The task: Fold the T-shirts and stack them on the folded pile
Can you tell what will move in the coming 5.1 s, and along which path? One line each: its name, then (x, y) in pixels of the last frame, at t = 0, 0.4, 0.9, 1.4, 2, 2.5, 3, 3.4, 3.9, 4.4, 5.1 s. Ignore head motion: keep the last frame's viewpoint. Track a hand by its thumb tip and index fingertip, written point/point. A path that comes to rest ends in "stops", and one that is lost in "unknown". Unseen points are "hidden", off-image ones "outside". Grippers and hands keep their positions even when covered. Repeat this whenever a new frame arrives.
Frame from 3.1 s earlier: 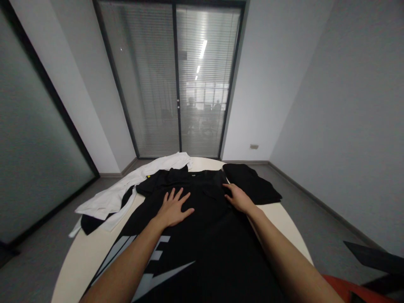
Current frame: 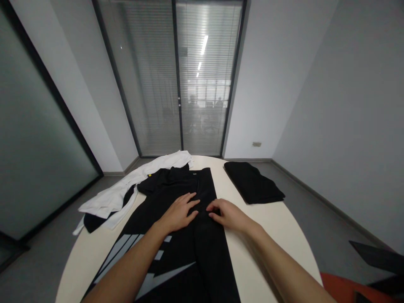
black Nike T-shirt: (184, 241) (184, 240) (190, 226) (188, 227) (186, 228) (186, 229) (185, 229) (186, 227) (188, 228) (192, 232) (195, 239)
left hand: (196, 213)/(200, 202) (200, 215)/(203, 200) (204, 200)/(207, 191) outside/(229, 280) outside (200, 294)/(220, 302) outside (222, 302)/(233, 267) (227, 277)/(226, 235) (230, 258)/(225, 228) (235, 250)/(223, 222)
right hand: (210, 215)/(207, 212) (211, 205)/(207, 196) (214, 195)/(212, 187) (214, 195)/(212, 187) (213, 196)/(212, 189) (213, 196)/(212, 188) (213, 195)/(212, 189) (212, 195)/(211, 188) (207, 200)/(205, 191) (210, 198)/(210, 189) (211, 193)/(213, 190)

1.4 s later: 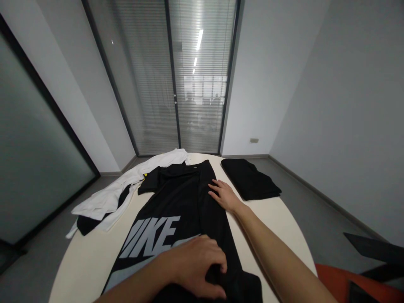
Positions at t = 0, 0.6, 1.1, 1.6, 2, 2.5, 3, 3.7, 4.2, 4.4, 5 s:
black Nike T-shirt: (184, 226) (182, 227) (182, 228) (181, 227) (182, 226) (184, 227) (188, 230) (192, 237) (193, 236) (199, 236) (200, 238)
left hand: outside/(225, 278) outside (195, 294)/(215, 302) outside (217, 301)/(229, 264) (223, 275)/(222, 232) (226, 255)/(221, 225) (231, 247)/(220, 219) (157, 192)/(152, 185) (151, 193)/(149, 186) (146, 190)/(145, 187)
right hand: (210, 192)/(209, 185) (210, 194)/(209, 186) (210, 193)/(209, 186) (210, 193)/(209, 187) (208, 193)/(208, 186) (204, 198)/(202, 188) (207, 196)/(207, 186) (208, 191)/(210, 187) (208, 193)/(212, 187) (212, 193)/(216, 186) (213, 194)/(216, 187)

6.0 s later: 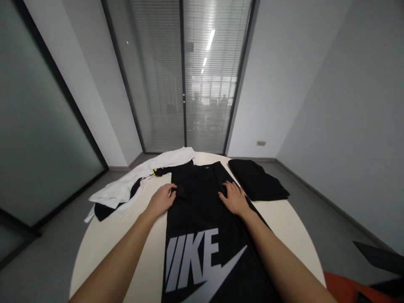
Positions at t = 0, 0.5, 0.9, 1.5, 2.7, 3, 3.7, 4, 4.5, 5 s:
black Nike T-shirt: (208, 233) (208, 232) (208, 232) (207, 233) (218, 232) (220, 231) (218, 231) (217, 231) (216, 232) (214, 232)
left hand: (175, 192)/(177, 187) (177, 192)/(179, 189) (175, 193)/(170, 196) (182, 188)/(178, 184) (192, 199)/(194, 192) (202, 209)/(203, 197) (192, 194)/(189, 184) (184, 191)/(182, 181) (180, 187)/(178, 180) (177, 199)/(174, 182)
right hand: (220, 192)/(223, 185) (221, 191)/(223, 183) (209, 193)/(208, 182) (191, 201)/(187, 194) (206, 185)/(205, 178) (209, 186)/(208, 178) (198, 190)/(201, 173) (190, 198)/(184, 191) (192, 202)/(189, 188) (186, 219)/(185, 196)

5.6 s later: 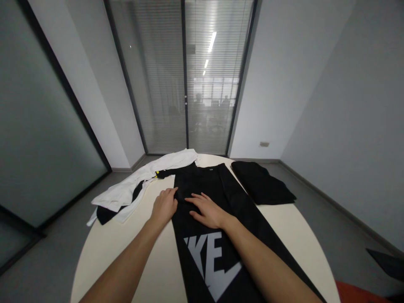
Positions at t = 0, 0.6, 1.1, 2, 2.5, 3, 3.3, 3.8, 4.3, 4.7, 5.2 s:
black Nike T-shirt: (216, 237) (215, 237) (215, 237) (214, 237) (213, 235) (213, 235) (214, 236) (216, 235) (219, 235) (225, 234) (228, 234)
left hand: (173, 199)/(177, 189) (174, 201)/(182, 188) (175, 201)/(177, 190) (183, 202)/(177, 190) (183, 202)/(177, 191) (174, 195)/(171, 195) (174, 195)/(172, 198) (186, 193)/(182, 189) (197, 201)/(194, 194) (201, 210)/(204, 202) (210, 232)/(214, 211)
right hand: (191, 214)/(184, 200) (192, 212)/(187, 199) (191, 215)/(186, 201) (186, 193)/(184, 186) (177, 184)/(176, 176) (186, 184)/(187, 183) (190, 195)/(191, 188) (192, 194)/(191, 190) (195, 187)/(194, 184) (208, 185)/(206, 179) (213, 189)/(211, 181)

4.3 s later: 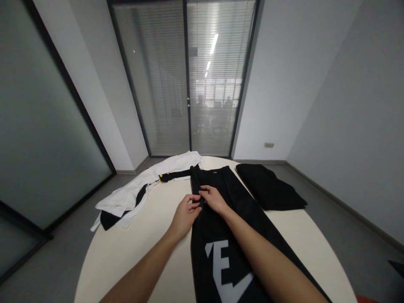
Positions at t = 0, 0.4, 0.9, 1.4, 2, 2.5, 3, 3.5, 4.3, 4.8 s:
black Nike T-shirt: (225, 243) (232, 243) (235, 243) (235, 242) (236, 241) (227, 232) (221, 220) (223, 216) stops
left hand: (202, 207)/(199, 200) (206, 217)/(210, 208) (216, 240)/(220, 218) (220, 249)/(225, 223) (222, 252)/(227, 223) (210, 229)/(214, 216) (210, 239)/(207, 224) (210, 231)/(207, 214) (209, 225)/(207, 221) (208, 238)/(201, 233)
right hand: (199, 192)/(198, 189) (213, 189)/(211, 183) (217, 193)/(215, 185) (220, 195)/(220, 186) (215, 196)/(218, 185) (217, 184)/(220, 180) unknown

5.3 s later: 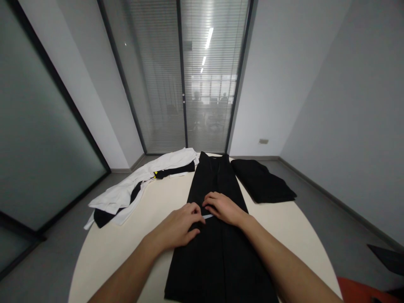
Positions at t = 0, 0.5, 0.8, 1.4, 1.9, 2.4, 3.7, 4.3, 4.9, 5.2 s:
left hand: (198, 232)/(204, 227) (202, 251)/(203, 253) (206, 260)/(215, 254) (205, 264)/(212, 265) (208, 263)/(214, 267) (204, 268)/(211, 271) (221, 279)/(221, 277) (230, 278)/(232, 279) (218, 282)/(223, 284) (215, 299)/(224, 287)
right hand: (207, 208)/(202, 207) (206, 208)/(203, 207) (209, 207)/(207, 209) (206, 208)/(206, 209) (211, 205)/(207, 205) (211, 199)/(206, 193) (213, 197)/(209, 192) (225, 193)/(220, 189) (220, 195)/(216, 195) (219, 197)/(214, 192)

